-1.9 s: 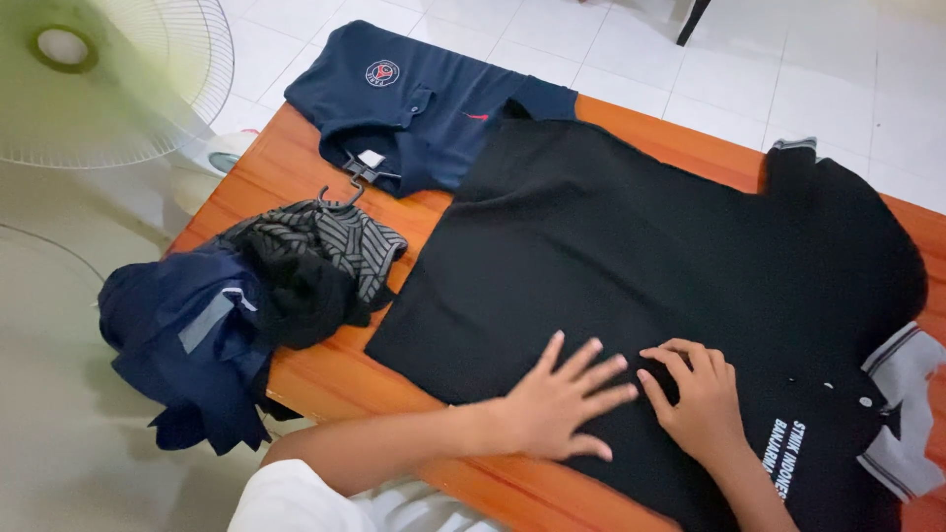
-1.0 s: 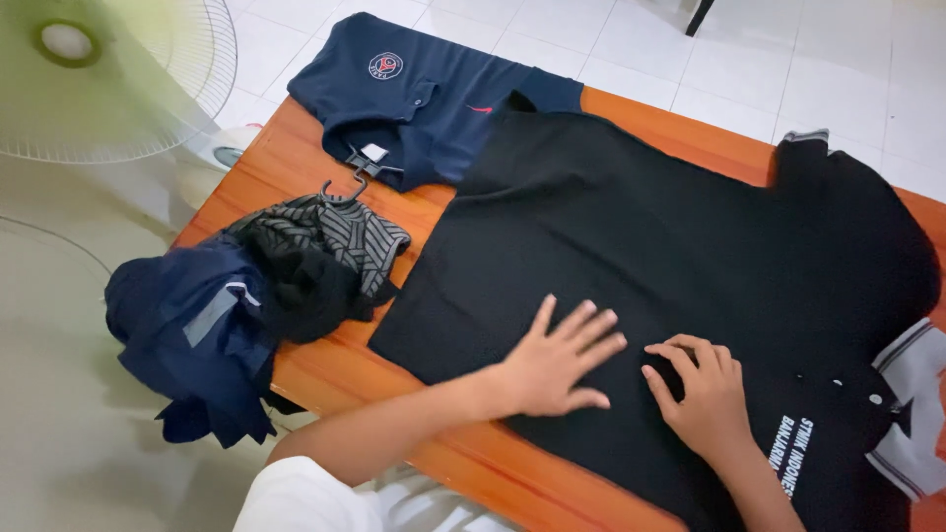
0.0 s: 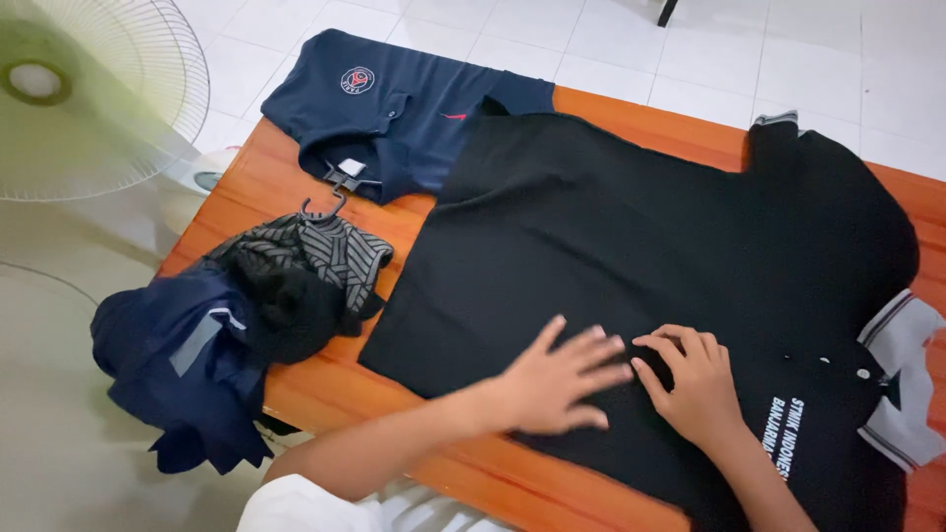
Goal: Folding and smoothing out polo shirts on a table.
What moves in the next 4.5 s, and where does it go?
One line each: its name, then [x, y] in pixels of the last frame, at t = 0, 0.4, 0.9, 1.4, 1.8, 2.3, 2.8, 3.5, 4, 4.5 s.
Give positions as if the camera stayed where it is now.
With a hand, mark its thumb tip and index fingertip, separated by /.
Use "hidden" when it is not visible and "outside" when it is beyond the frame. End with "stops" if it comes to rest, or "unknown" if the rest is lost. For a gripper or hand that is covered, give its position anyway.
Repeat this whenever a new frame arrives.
black polo shirt with grey collar: [639, 296] [639, 296] [639, 297] [640, 299] [640, 301] [641, 298] [630, 308] [624, 310] [628, 304] [629, 277]
left hand: [600, 420]/[623, 363] [532, 277]/[511, 225] [596, 403]/[613, 343] [545, 298]/[528, 241] [595, 406]/[608, 342] [542, 293]/[532, 239] [586, 382]/[600, 323] [522, 295]/[517, 247] [542, 296]/[530, 246] [687, 355]/[695, 291]
right hand: [638, 366]/[642, 342] [635, 367]/[639, 344] [636, 368]/[640, 343] [635, 371]/[640, 344] [636, 372]/[641, 348] [598, 407]/[594, 367] [628, 362]/[657, 312] [610, 379]/[636, 323] [738, 316]/[785, 283] [705, 339]/[752, 292]

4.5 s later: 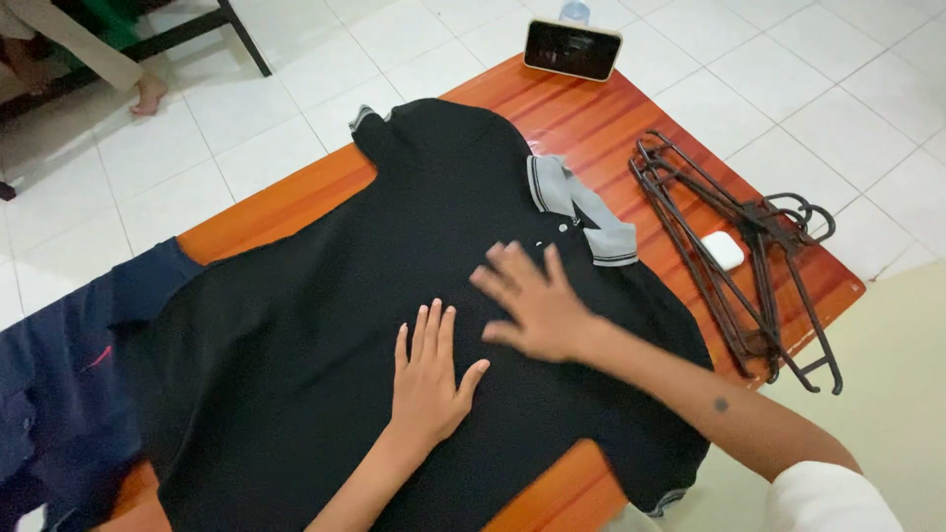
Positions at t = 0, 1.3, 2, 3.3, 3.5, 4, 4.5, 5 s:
right hand: [488, 330]/[484, 267] [508, 313]/[516, 261] [519, 307]/[524, 280] [526, 288]/[538, 240] [528, 284]/[544, 235] [531, 292]/[541, 249] [524, 316]/[519, 274] [527, 316]/[525, 274]

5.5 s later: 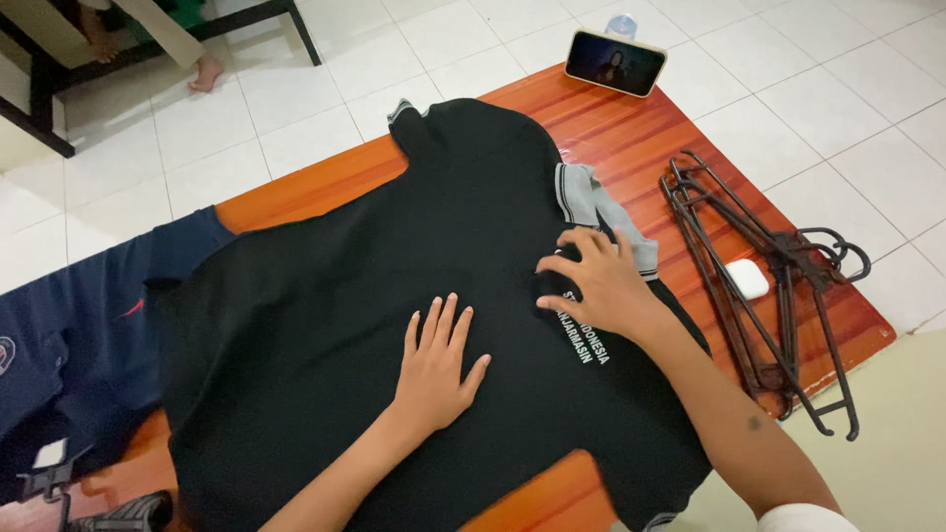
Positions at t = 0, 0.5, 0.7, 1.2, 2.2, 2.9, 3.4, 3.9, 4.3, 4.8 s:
right hand: [541, 309]/[543, 273] [540, 323]/[542, 273] [539, 332]/[540, 273] [539, 328]/[539, 275] [544, 333]/[537, 276] [539, 330]/[536, 277] [541, 318]/[540, 276] [531, 307]/[532, 266] [540, 306]/[539, 273] [534, 299]/[539, 267]

